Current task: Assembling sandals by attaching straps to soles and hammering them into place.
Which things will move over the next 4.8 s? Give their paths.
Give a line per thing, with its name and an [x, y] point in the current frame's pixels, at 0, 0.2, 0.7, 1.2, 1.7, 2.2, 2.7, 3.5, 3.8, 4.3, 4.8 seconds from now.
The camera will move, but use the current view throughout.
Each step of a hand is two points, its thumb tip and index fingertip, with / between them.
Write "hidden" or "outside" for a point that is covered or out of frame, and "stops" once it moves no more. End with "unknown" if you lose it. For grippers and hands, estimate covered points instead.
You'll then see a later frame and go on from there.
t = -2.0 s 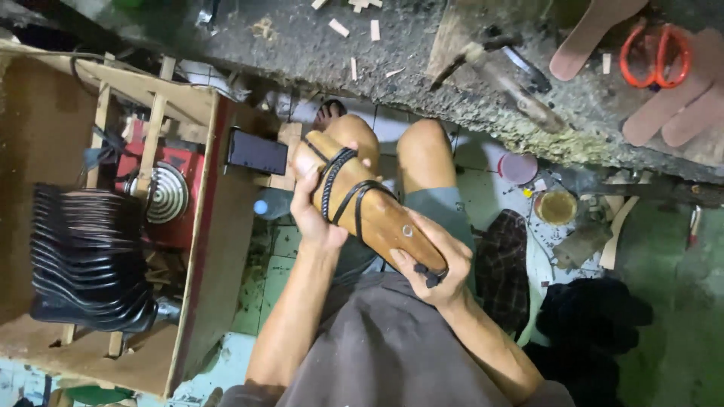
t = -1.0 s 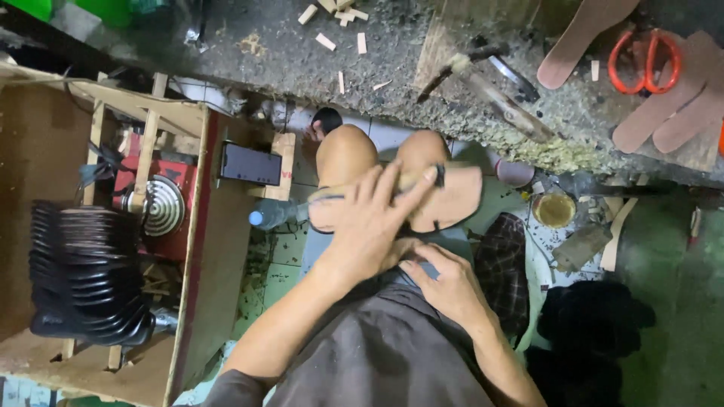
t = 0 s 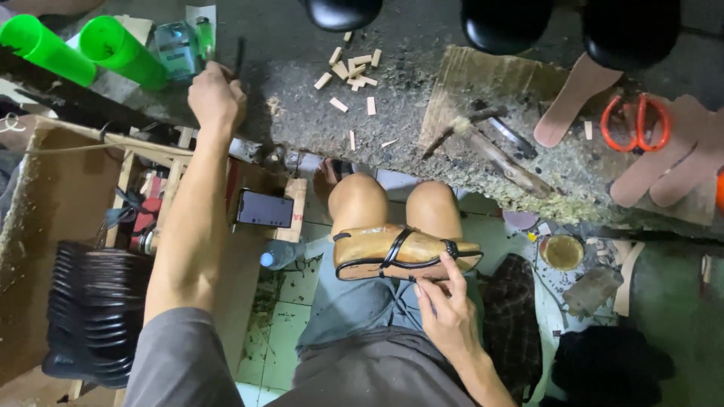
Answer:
black-strapped sandal on wooden last: [405, 253] [402, 254] [400, 257] [405, 251] [402, 259] [397, 260] [412, 239] [410, 238] [403, 235] [403, 227] [405, 226]
wooden-handled hammer: [494, 155] [494, 155] [494, 155] [494, 155] [494, 155] [494, 155] [494, 155] [494, 155] [494, 155] [475, 141] [434, 269]
bundle of dark metal strips: [236, 62] [251, 78] [266, 103] stops
flat metal shank strip: hidden hidden [214, 61] hidden hidden hidden [389, 240] [407, 243] [402, 239] [396, 236] [390, 235]
left hand: [234, 82]/[230, 80] [239, 79]/[239, 80] [224, 85]/[218, 84] [219, 83]/[206, 67] [313, 190]/[320, 198] [346, 286]/[344, 260] [343, 233]/[356, 210] [370, 226]/[354, 203] [365, 228]/[344, 205] [360, 231]/[334, 211] [362, 223]/[328, 203]
right hand: [419, 289]/[420, 283] [418, 289]/[418, 283] [416, 291]/[416, 286] [417, 286]/[420, 286] [417, 290]/[421, 275] [407, 287]/[403, 279] [412, 248]/[411, 237] [425, 254]/[431, 244] [416, 265]/[425, 215] [472, 150]/[483, 151] [409, 267]/[419, 267]

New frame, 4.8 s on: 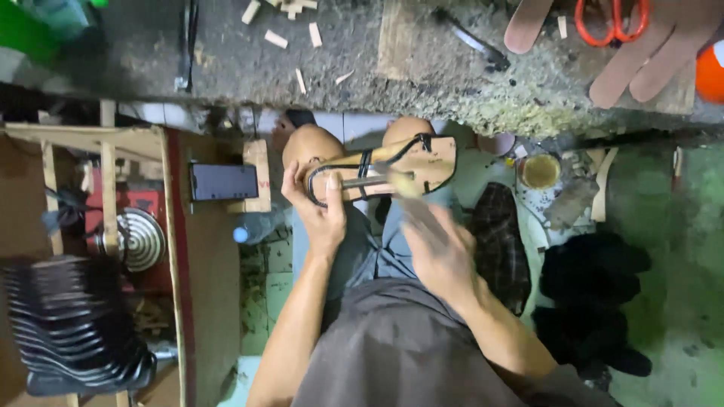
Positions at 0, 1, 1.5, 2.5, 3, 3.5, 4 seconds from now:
black-strapped sandal on wooden last: [379, 170] [377, 168] [383, 170] [364, 180] [376, 177] [379, 172] [380, 168]
wooden-handled hammer: [416, 209] [451, 209] [386, 189] [434, 61] stops
small tan wedge piece: hidden hidden hidden outside [388, 193] [384, 189] [378, 190]
left hand: [331, 175]/[289, 159] [327, 172]/[287, 160] [332, 182]/[294, 171] [324, 189]/[294, 174] [336, 190]/[307, 173] [356, 195]/[349, 166] [365, 193]/[345, 159]
right hand: [389, 213]/[400, 211] [460, 248]/[462, 232] [382, 195]/[397, 189] [318, 1]/[321, 10] [386, 187]/[378, 182] [385, 190]/[389, 172] [386, 188]/[393, 171]

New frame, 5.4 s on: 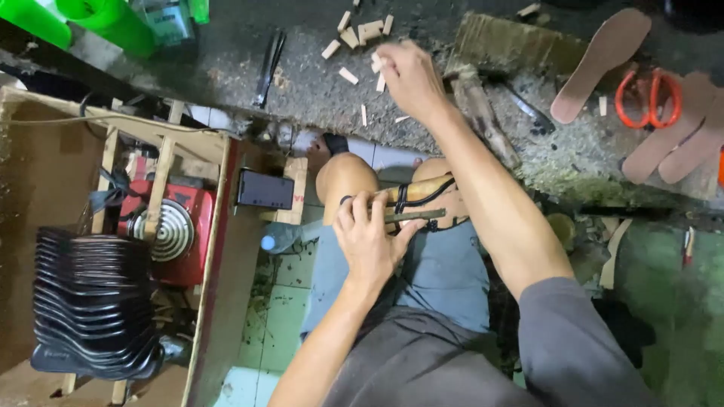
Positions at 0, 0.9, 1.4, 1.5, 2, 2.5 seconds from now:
small tan wedge piece: [391, 227] [408, 227] [416, 227] stops
small tan wedge piece: [377, 60] [402, 66] [434, 218] [420, 217] stops
left hand: [423, 216]/[385, 194] [421, 224]/[388, 194] [410, 233]/[394, 199] [406, 231]/[396, 201] [408, 213]/[394, 204] [410, 211]/[393, 204]
right hand: [389, 60]/[380, 55] [402, 70]/[403, 63] [434, 217]/[434, 187] [429, 217]/[432, 185] [426, 216]/[423, 188] [433, 213]/[433, 198]

